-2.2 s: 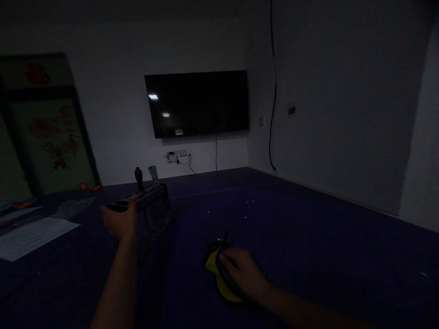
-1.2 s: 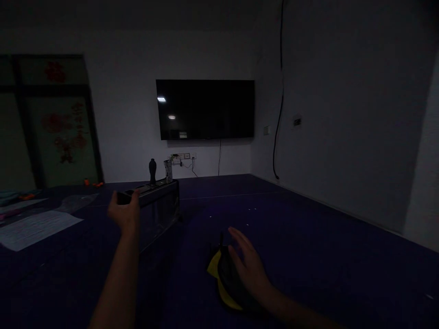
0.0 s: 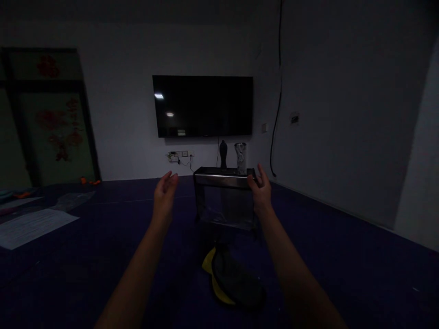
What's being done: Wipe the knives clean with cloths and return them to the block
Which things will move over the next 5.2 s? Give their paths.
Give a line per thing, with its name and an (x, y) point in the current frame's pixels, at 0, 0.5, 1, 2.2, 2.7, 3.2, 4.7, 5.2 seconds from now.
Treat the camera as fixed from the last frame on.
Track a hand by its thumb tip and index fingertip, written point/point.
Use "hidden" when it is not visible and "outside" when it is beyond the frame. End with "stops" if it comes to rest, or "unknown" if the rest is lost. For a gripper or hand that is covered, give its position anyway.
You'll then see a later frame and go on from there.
black knife block: (225, 198) (269, 204) (269, 208) (285, 214) stops
yellow and gray cloth: (233, 277) (233, 277) (233, 277) (244, 266) (350, 205) (303, 239) (331, 258) (331, 258)
steel cleaver with silver handle: (240, 175) (277, 178) (276, 180) (281, 177) stops
left hand: (177, 177)/(173, 173) (157, 175)/(173, 184) (161, 177)/(175, 186) (162, 178)/(171, 184) (163, 178)/(172, 184) (164, 177)/(171, 184) (235, 226)/(231, 233) (234, 230)/(228, 243)
right hand: (248, 177)/(258, 166) (278, 188)/(301, 183) (276, 190)/(298, 186) (248, 201)/(244, 197) (362, 171)/(370, 166) (313, 196)/(312, 191) (200, 196)/(200, 223) (196, 201)/(203, 228)

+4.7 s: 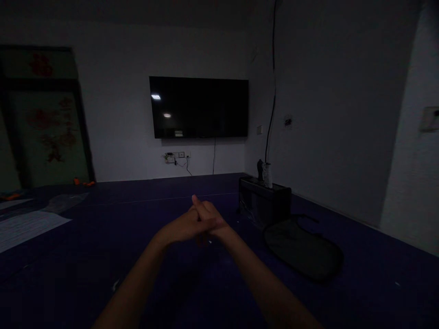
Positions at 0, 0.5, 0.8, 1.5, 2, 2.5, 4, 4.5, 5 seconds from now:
black knife block: (263, 204) (263, 204) (263, 204) (263, 204) (263, 204) (258, 206) (251, 200) (236, 181) (195, 212)
steel cleaver with silver handle: (268, 176) (268, 176) (268, 176) (268, 176) (268, 176) (268, 176) (266, 173) (252, 170) (218, 185)
left hand: (221, 222)/(219, 230) (221, 226)/(216, 239) (205, 205)/(202, 216) (142, 176)/(145, 184) (154, 185)/(151, 181) (153, 185)/(151, 180) (153, 177)/(153, 180) (172, 180)/(167, 174) (158, 179)/(167, 174)
right hand: (191, 195)/(191, 221) (187, 199)/(193, 226) (200, 198)/(206, 212) (292, 182)/(292, 181) (270, 183)/(293, 185) (260, 190)/(293, 192) (262, 185)/(282, 181) (249, 176)/(254, 168) (222, 188)/(219, 181)

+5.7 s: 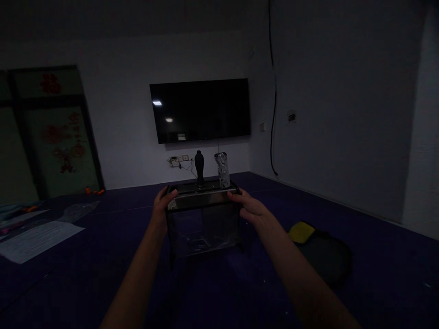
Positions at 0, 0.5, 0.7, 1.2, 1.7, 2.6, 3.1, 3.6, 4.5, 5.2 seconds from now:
black knife block: (204, 221) (181, 214) (161, 214) (151, 221) (154, 223) (153, 222) (153, 223) stops
yellow and gray cloth: (320, 252) (320, 252) (320, 252) (320, 252) (320, 252) (320, 255) (279, 220) (221, 287) (232, 291) (234, 281)
steel cleaver with silver handle: (222, 193) (197, 184) (173, 179) (160, 181) (163, 182) (161, 182) (161, 182) (161, 182) (169, 186) (171, 180)
left hand: (177, 192)/(176, 187) (158, 190)/(151, 189) (144, 195)/(128, 196) (138, 203)/(119, 208) (142, 205)/(124, 208) (140, 204)/(120, 208) (141, 205)/(120, 208) (139, 205)/(117, 208) (174, 183)/(169, 180) (177, 168)/(171, 166)
right hand: (227, 194)/(225, 188) (232, 189)/(238, 180) (243, 183)/(244, 181) (267, 187)/(269, 185) (293, 207)/(296, 206) (292, 221)/(303, 213) (258, 178)/(253, 163) (209, 231)/(209, 232) (229, 276)/(222, 250) (232, 272)/(225, 251)

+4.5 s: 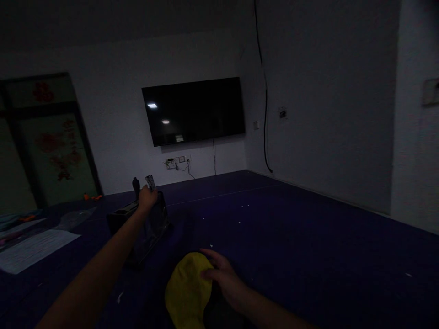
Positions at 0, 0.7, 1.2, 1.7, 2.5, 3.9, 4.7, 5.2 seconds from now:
yellow and gray cloth: (193, 291) (198, 280) (198, 285) (191, 287) (165, 289) (180, 277) (184, 274) (197, 249)
steel cleaver with silver handle: (152, 189) (154, 183) (154, 159) (201, 255) (191, 251) (186, 246) (187, 247) (185, 250)
left hand: (156, 186)/(152, 184) (159, 171)/(154, 170) (155, 150)/(152, 146) (215, 324)/(232, 315) (206, 285)/(210, 280) (197, 293)/(196, 295) (198, 292)/(197, 294) (198, 289)/(196, 291)
right hand: (202, 276)/(199, 250) (206, 271)/(202, 251) (209, 257)/(207, 258) (210, 253)/(207, 257) (195, 259)/(192, 258) (198, 289)/(183, 280) (205, 296)/(183, 280) (224, 261)/(219, 239)

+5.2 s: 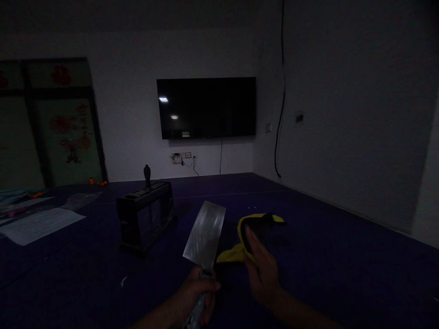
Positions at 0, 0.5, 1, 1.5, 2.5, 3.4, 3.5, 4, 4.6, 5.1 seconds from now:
yellow and gray cloth: (251, 234) (241, 266) (236, 258) (239, 262) (239, 263) (233, 262) (233, 261) (238, 257) stops
left hand: (219, 282)/(215, 284) (223, 294)/(227, 283) (221, 290)/(214, 303) (222, 288)/(215, 301) (221, 288)/(223, 286) (223, 292)/(225, 296) (223, 293)/(227, 288) (222, 291)/(218, 286) (222, 293)/(221, 285) (223, 292)/(222, 285)
right hand: (248, 256)/(246, 232) (224, 297)/(209, 268) (230, 292)/(205, 267) (230, 291)/(207, 269) (231, 278)/(204, 260) (235, 294)/(202, 273) (234, 293)/(202, 273) (238, 279)/(210, 256) (235, 286)/(205, 267) (232, 282)/(206, 268)

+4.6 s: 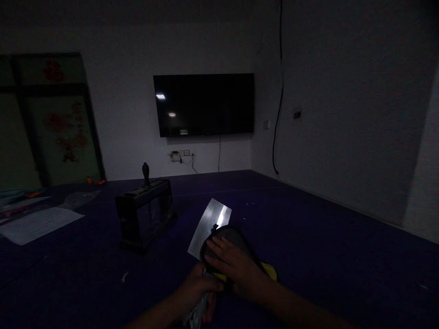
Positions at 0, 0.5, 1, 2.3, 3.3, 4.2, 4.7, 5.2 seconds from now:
yellow and gray cloth: (234, 252) (234, 251) (238, 242) (243, 242) (243, 241) (247, 236) (247, 239) (237, 253)
steel cleaver with silver handle: (208, 233) (208, 233) (209, 240) (211, 242) (212, 239) (216, 242) (215, 243) (216, 233)
left hand: (221, 284)/(220, 278) (222, 284)/(221, 278) (222, 285)/(217, 278) (224, 291)/(220, 281) (221, 288)/(216, 277) (221, 295)/(217, 283) stops
right hand: (234, 278)/(204, 260) (231, 275)/(205, 261) (242, 262)/(212, 245) (245, 260)/(218, 236) (244, 258)/(219, 234) (245, 244)/(232, 219) (246, 256)/(223, 228) (236, 279)/(209, 258)

